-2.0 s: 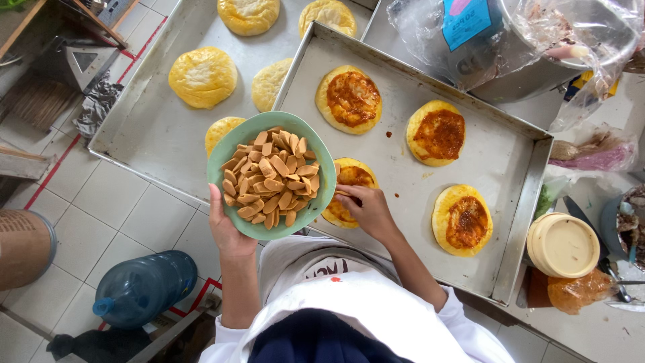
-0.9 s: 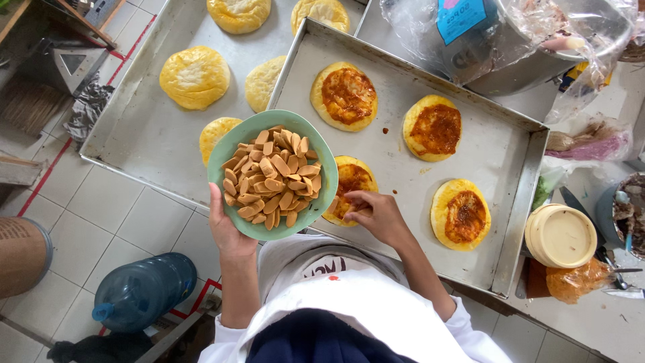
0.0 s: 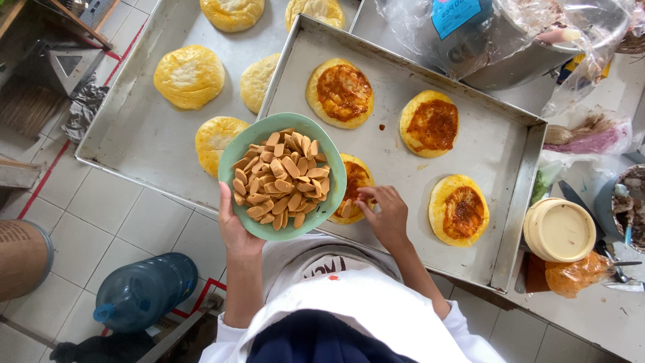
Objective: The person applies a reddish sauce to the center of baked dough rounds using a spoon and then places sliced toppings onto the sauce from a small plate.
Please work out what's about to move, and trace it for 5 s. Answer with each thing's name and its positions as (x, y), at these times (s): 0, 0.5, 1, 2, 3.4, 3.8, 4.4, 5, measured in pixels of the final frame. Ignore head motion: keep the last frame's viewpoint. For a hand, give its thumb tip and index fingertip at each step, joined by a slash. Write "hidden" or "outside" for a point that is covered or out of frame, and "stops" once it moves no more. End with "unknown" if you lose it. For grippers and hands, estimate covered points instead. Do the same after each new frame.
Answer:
green plate of sliced sausage: (282, 177) (281, 176) (284, 177) (308, 183) (278, 177) (278, 178) (277, 179) (271, 179)
left hand: (222, 185)/(253, 164) (221, 185)/(252, 164) (223, 185)/(256, 165) (251, 182)/(284, 169) (218, 186)/(246, 166) (217, 186)/(248, 166) (216, 187)/(247, 167) (210, 189)/(241, 166)
right hand: (356, 201)/(359, 189) (345, 220)/(349, 202) (371, 191)/(372, 185) (329, 201)/(328, 187) (368, 170)/(370, 165) (374, 163)/(374, 162) (359, 163)/(363, 156) (333, 164)/(332, 151)

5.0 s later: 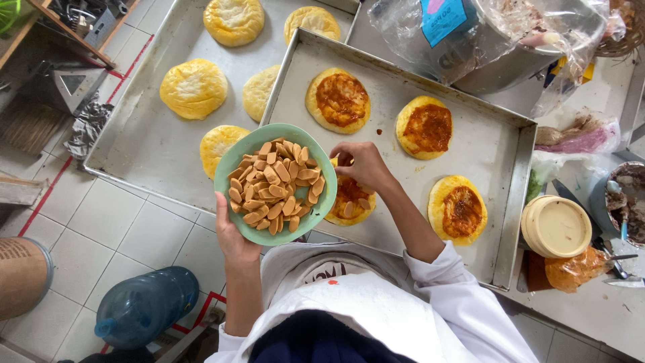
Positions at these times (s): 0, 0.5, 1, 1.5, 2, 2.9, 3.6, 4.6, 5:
green plate of sliced sausage: (275, 185) (271, 185) (288, 186) (314, 193) (318, 192) (305, 177) (270, 179) (267, 180) (266, 182)
left hand: (217, 195)/(246, 173) (213, 196)/(243, 173) (227, 194)/(258, 174) (260, 190)/(293, 176) (261, 187)/(293, 175) (249, 177)/(274, 159) (212, 192)/(238, 171) (209, 195)/(236, 174) (208, 197)/(235, 176)
right hand: (334, 170)/(332, 158) (358, 189)/(351, 173) (369, 165)/(372, 155) (314, 205)/(306, 165) (327, 211)/(303, 181) (320, 102)/(311, 106) (331, 76)/(331, 73) (334, 76)/(334, 73) (327, 92)/(328, 90)

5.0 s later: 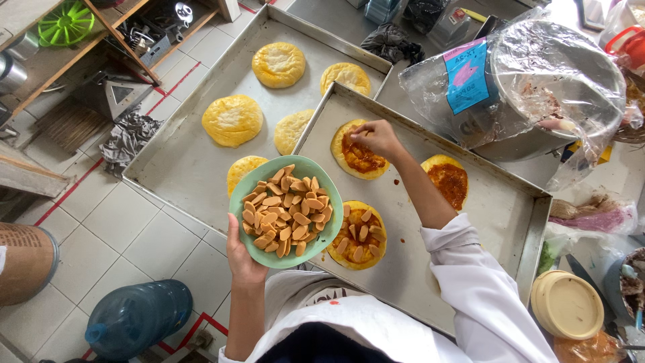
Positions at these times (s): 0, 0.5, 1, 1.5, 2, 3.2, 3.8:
right hand: (354, 136)/(355, 134) (349, 144)/(350, 141) (353, 156)/(354, 151) (365, 154)/(367, 148) (389, 124)/(392, 132) (367, 154)/(372, 153) (383, 146)/(384, 144)

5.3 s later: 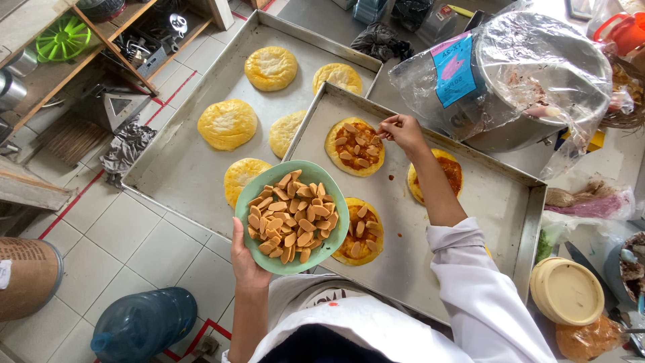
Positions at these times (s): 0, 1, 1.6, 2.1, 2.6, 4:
green plate of sliced sausage: (291, 217) (287, 213) (298, 211) (333, 218) (342, 222) (338, 226)
left hand: (235, 221)/(264, 205) (230, 217)/(260, 201) (241, 212)/(271, 197) (281, 207)/(313, 200) (288, 214)/(318, 204) (285, 218)/(316, 208)
right hand: (383, 123)/(383, 123) (361, 121)/(359, 117) (405, 122)/(397, 122) (437, 160)/(440, 154) (454, 157)/(453, 155) (458, 157)/(458, 153)

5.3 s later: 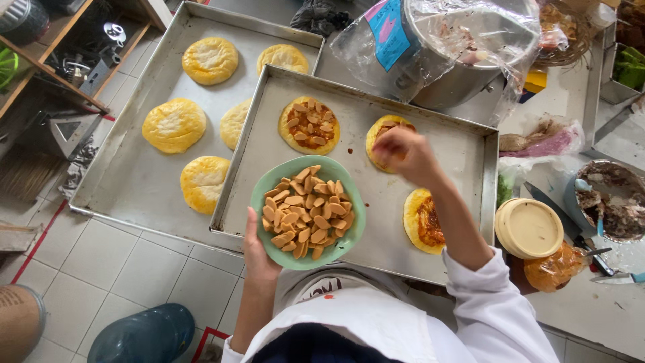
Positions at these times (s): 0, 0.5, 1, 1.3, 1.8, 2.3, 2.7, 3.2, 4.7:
green plate of sliced sausage: (307, 213) (313, 214) (313, 210) (323, 209) (328, 202) (310, 200) (311, 201) (304, 206) (307, 206)
left hand: (248, 211)/(279, 197) (259, 211)/(292, 198) (259, 208)/(289, 195) (267, 204)/(298, 193) (275, 196)/(305, 184) (256, 199)/(285, 186) (256, 198)/(287, 186) (248, 205)/(281, 191) (250, 204)/(282, 191)
right hand: (378, 155)/(377, 146) (323, 221)/(341, 184) (331, 197)/(334, 184) (344, 172)/(340, 170) (336, 161)/(330, 163) (394, 129)/(391, 129) (378, 144)/(379, 139) (395, 141)/(393, 138) (412, 139)/(410, 135)

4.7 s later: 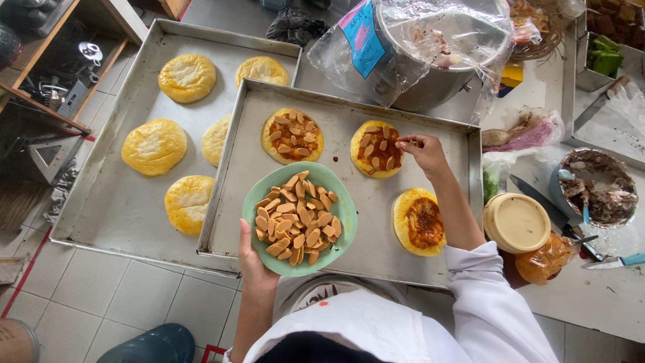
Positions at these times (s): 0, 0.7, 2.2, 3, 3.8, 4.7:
green plate of sliced sausage: (299, 219) (298, 219) (334, 216) (347, 216) (343, 223) (354, 231)
left hand: (242, 222)/(273, 205) (241, 225)/(273, 209) (279, 207)/(312, 198) (292, 206)/(323, 198) (289, 213)/(320, 205) (304, 213)/(333, 207)
right hand: (401, 142)/(399, 139) (395, 146)/(394, 143) (439, 187)/(432, 181) (435, 187)/(435, 177) (431, 202)/(429, 191) (361, 247)/(381, 212)

